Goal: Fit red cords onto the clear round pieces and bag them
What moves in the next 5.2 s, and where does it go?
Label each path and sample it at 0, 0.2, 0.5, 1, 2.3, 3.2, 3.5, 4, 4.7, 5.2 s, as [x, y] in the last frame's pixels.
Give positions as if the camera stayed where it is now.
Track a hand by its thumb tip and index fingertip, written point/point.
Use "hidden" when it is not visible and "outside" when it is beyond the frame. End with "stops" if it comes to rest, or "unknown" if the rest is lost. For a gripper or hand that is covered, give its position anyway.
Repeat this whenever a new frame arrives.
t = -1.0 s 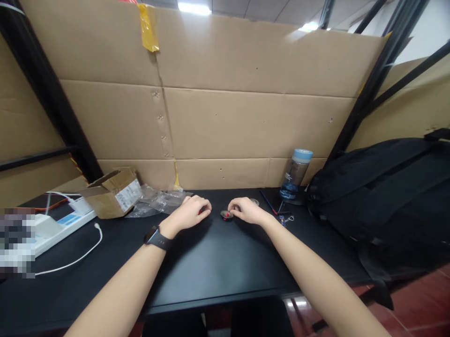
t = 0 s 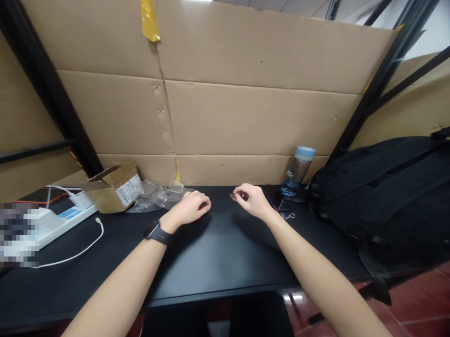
clear round piece: [234, 197] [235, 195] [236, 193] [227, 204] [248, 187] [250, 201] stops
short red cord: [233, 197] [234, 196] [235, 194] [225, 204] hidden hidden hidden hidden hidden hidden
left hand: [210, 206]/[208, 211] [210, 207]/[208, 211] [210, 206]/[208, 211] [221, 202]/[225, 208] [198, 202]/[196, 205] [209, 203]/[211, 201] [213, 214]/[214, 203] stops
right hand: [237, 195]/[235, 196] [238, 193]/[236, 194] [239, 190]/[237, 191] [229, 205]/[228, 202] [250, 186]/[249, 182] [245, 194]/[245, 188] [238, 200]/[241, 192] [247, 204]/[244, 193] [252, 205]/[250, 195] [250, 206]/[248, 193]

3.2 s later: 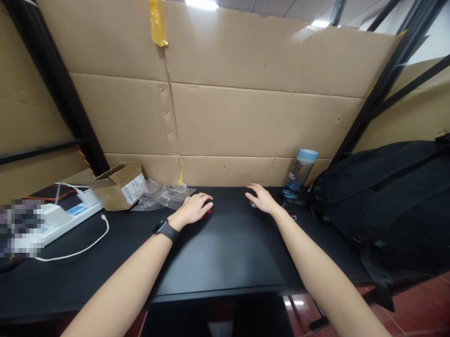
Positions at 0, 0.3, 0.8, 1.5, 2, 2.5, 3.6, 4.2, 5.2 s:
clear round piece: [252, 202] [252, 201] [252, 199] [253, 200] [252, 199] [256, 192] [265, 188] [264, 191] [269, 188]
left hand: [211, 203]/[213, 201] [215, 214]/[216, 203] stops
right hand: [247, 195]/[247, 189] [240, 201]/[242, 193] [248, 205]/[245, 194] [253, 206]/[251, 196] [252, 207]/[249, 194] [255, 200]/[253, 188] [270, 182]/[267, 181] [261, 186]/[265, 183] [268, 182]/[272, 180]

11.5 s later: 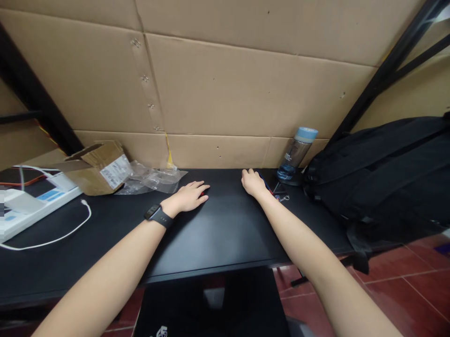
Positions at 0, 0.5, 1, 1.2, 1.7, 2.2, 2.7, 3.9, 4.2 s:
clear round piece: hidden hidden hidden hidden [248, 184] [248, 182] [249, 182] [243, 176] [232, 180]
left hand: [208, 197]/[209, 186] [208, 197]/[209, 187] [207, 197]/[209, 187] [207, 197]/[209, 187] [207, 197]/[209, 187] [207, 197]/[209, 187] [207, 197]/[209, 187] [207, 191]/[205, 194] [209, 185]/[208, 189]
right hand: [243, 177]/[242, 176] [242, 179]/[241, 177] [242, 180]/[241, 177] [239, 181]/[241, 178] [250, 190]/[246, 179] [251, 183]/[246, 179] [250, 186]/[246, 179] [243, 184]/[240, 173] [233, 189]/[229, 176]

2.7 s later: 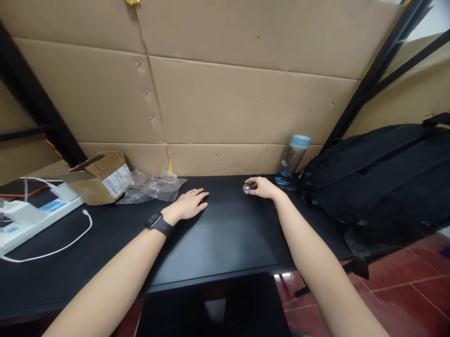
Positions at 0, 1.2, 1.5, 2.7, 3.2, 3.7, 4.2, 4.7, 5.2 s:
clear round piece: [247, 188] [241, 183] [230, 186] [222, 189] [218, 185] [218, 183] [217, 186] stops
short red cord: hidden hidden [203, 201] [212, 192] [214, 187] [218, 186] [217, 187] [213, 188] [212, 190]
left hand: [207, 204]/[208, 194] [206, 198]/[205, 201] [208, 192]/[207, 196] [208, 191]/[209, 194] [213, 187]/[214, 186] [215, 186]/[217, 186] [216, 186]/[216, 188] [214, 188]/[214, 182] [212, 189]/[211, 182]
right hand: [249, 192]/[245, 185] [241, 191]/[238, 179] [231, 196]/[228, 182] [222, 199]/[220, 185] [220, 196]/[219, 179] [222, 196]/[220, 176] [221, 198]/[219, 177] [219, 198]/[218, 178] [217, 199]/[220, 187]

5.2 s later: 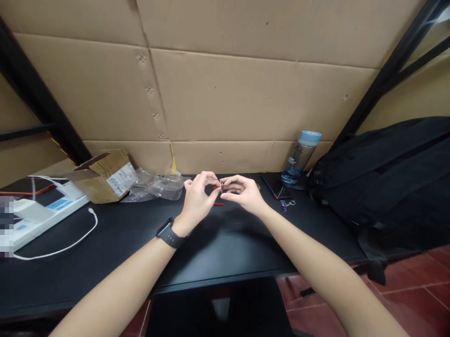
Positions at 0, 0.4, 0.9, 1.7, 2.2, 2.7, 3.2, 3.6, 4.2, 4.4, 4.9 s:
clear round piece: [221, 186] [224, 189] [224, 197] [232, 195] stops
clear round piece: hidden hidden [256, 187] [254, 187] [252, 188] [244, 183] [221, 190] stops
short red cord: [217, 189] [221, 192] [224, 193] [233, 193] [233, 193] [233, 193] hidden hidden hidden hidden hidden
short red cord: [219, 204] [219, 204] [219, 206] [220, 208] [220, 198] [221, 194] [217, 190] stops
left hand: [217, 188]/[216, 182] [219, 190]/[218, 185] [214, 196]/[224, 189] [220, 206]/[218, 209] [220, 200]/[219, 198] [220, 193]/[221, 195] [217, 189]/[219, 191] stops
right hand: [223, 199]/[225, 187] [226, 190]/[224, 192] [229, 195]/[229, 198] [242, 185]/[240, 185] [254, 192]/[251, 186] [244, 192]/[240, 179] [220, 201]/[222, 183] [221, 199]/[224, 183] [220, 198]/[225, 186] [220, 199]/[225, 187] [220, 200]/[225, 190]

